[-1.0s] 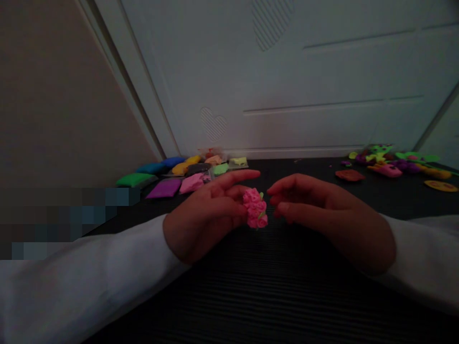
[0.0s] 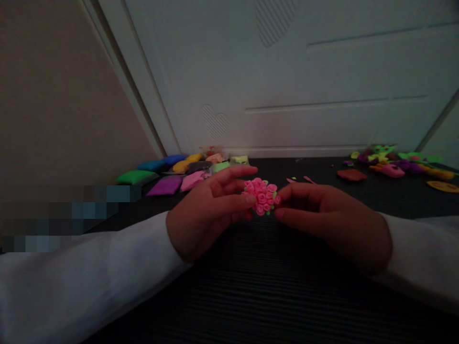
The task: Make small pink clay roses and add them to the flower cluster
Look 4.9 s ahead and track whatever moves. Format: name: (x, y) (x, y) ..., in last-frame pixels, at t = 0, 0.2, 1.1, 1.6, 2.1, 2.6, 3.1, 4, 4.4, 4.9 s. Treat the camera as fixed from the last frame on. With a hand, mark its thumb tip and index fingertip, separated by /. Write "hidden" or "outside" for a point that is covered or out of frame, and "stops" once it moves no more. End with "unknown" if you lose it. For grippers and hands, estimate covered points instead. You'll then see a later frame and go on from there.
pink clay rose cluster: (261, 196) (262, 197) (265, 204) (271, 216) (284, 201) stops
small pink clay piece: hidden hidden hidden hidden hidden (237, 204) (274, 223) (277, 207) (257, 193) (261, 196)
left hand: (267, 200)/(258, 171) (267, 200)/(258, 172) (272, 209)/(263, 179) (275, 216)/(267, 186) (286, 200)/(278, 173) (235, 205)/(239, 209) (278, 230)/(274, 224) (285, 217)/(275, 234) (265, 189)/(267, 191) (271, 203)/(264, 202)
right hand: (270, 213)/(272, 213) (272, 211)/(273, 213) (286, 206)/(281, 199) (291, 192)/(285, 178) (295, 178)/(294, 165) (294, 180)/(292, 168) (293, 193)/(288, 196) (296, 207)/(281, 210) (297, 176)/(294, 172) (290, 171)/(289, 168)

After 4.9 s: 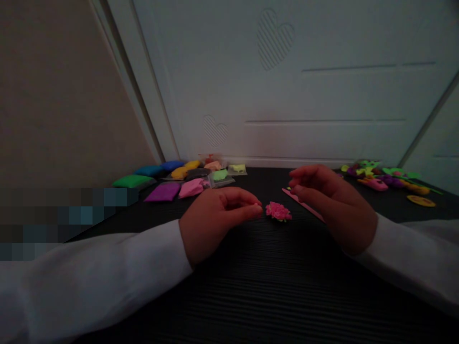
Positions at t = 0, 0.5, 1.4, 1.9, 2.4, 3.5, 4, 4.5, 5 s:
small pink clay piece: (258, 204) (257, 208) (261, 204) (261, 209) (261, 214) (271, 264) (273, 283) (270, 269) (267, 257)
left hand: (268, 212)/(261, 211) (267, 213)/(263, 212) (266, 204)/(271, 209) (273, 220)/(258, 225) (273, 221)/(267, 213) (260, 175)/(257, 208) (253, 179)/(254, 209) (254, 182)/(255, 212) (256, 182)/(257, 213)
right hand: (285, 182)/(285, 179) (286, 194)/(282, 184) (288, 197)/(281, 186) (287, 198)/(280, 186) (285, 203)/(277, 191) (277, 262)/(269, 270) (281, 291)/(264, 289) (284, 288)/(262, 275) (282, 296)/(260, 269)

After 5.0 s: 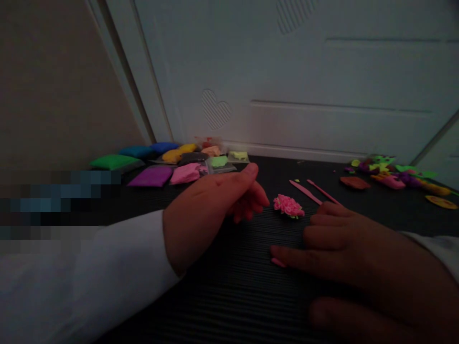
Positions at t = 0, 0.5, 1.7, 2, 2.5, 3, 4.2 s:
small pink clay piece: (278, 262) (278, 271) (288, 272) (283, 270) (285, 275) hidden (284, 264)
right hand: (304, 321)/(268, 276) (304, 274)/(280, 256) (306, 266)/(283, 273) (290, 265)/(294, 286) (310, 310)/(274, 244) (297, 329)/(255, 300) (300, 317)/(263, 247)

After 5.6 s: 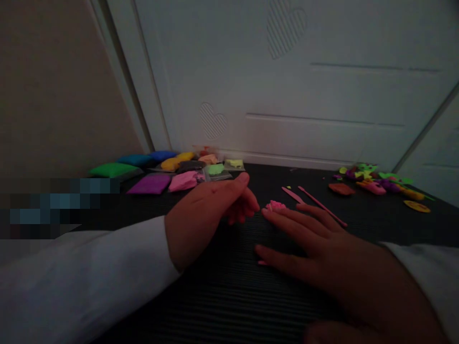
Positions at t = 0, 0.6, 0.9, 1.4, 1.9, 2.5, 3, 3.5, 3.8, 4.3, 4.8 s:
small pink clay piece: (263, 263) (262, 266) (269, 271) hidden hidden hidden (270, 266) (277, 277) (274, 279) (269, 299) (269, 280)
right hand: (283, 343)/(249, 260) (284, 256)/(263, 267) (285, 261)/(277, 282) (282, 303)/(246, 265) (276, 289)/(250, 247) (284, 291)/(251, 251) (283, 262)/(274, 276) (294, 276)/(271, 276) (282, 318)/(249, 254) (267, 317)/(238, 253) (288, 325)/(245, 277)

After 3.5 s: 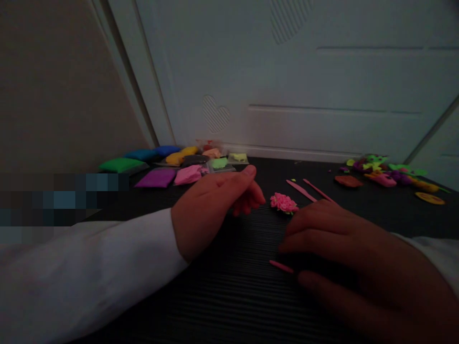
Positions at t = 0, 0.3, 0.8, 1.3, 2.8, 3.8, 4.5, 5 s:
small pink clay piece: (282, 267) (279, 269) (274, 288) (274, 269) hidden (277, 256) (277, 251) hidden
right hand: (299, 266)/(276, 265) (287, 306)/(254, 245) (272, 304)/(243, 244) (293, 312)/(251, 267) (295, 317)/(257, 255) (289, 307)/(253, 253) (278, 281)/(245, 256) (287, 316)/(248, 261)

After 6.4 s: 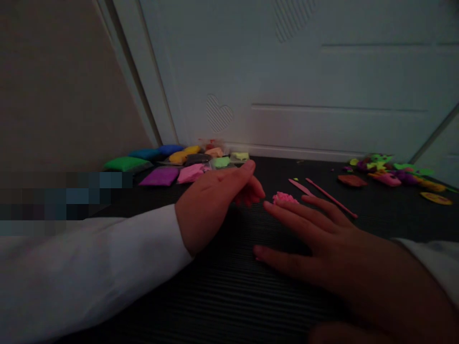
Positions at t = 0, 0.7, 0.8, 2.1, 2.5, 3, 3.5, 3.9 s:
small pink clay piece: (259, 257) (267, 249) (267, 249) (264, 247) (266, 246) (265, 246) (278, 265) (266, 258)
left hand: (259, 163)/(261, 196) (261, 167)/(263, 190) (264, 180)/(266, 196) (260, 195)/(273, 165) (259, 193)/(272, 165) (259, 194)/(269, 168) (260, 198)/(265, 171) (259, 200)/(267, 175)
right hand: (271, 320)/(242, 256) (291, 282)/(255, 221) (290, 265)/(254, 220) (282, 237)/(274, 250) (280, 240)/(276, 253) (273, 241)/(272, 252) (294, 260)/(279, 265) (267, 280)/(247, 238)

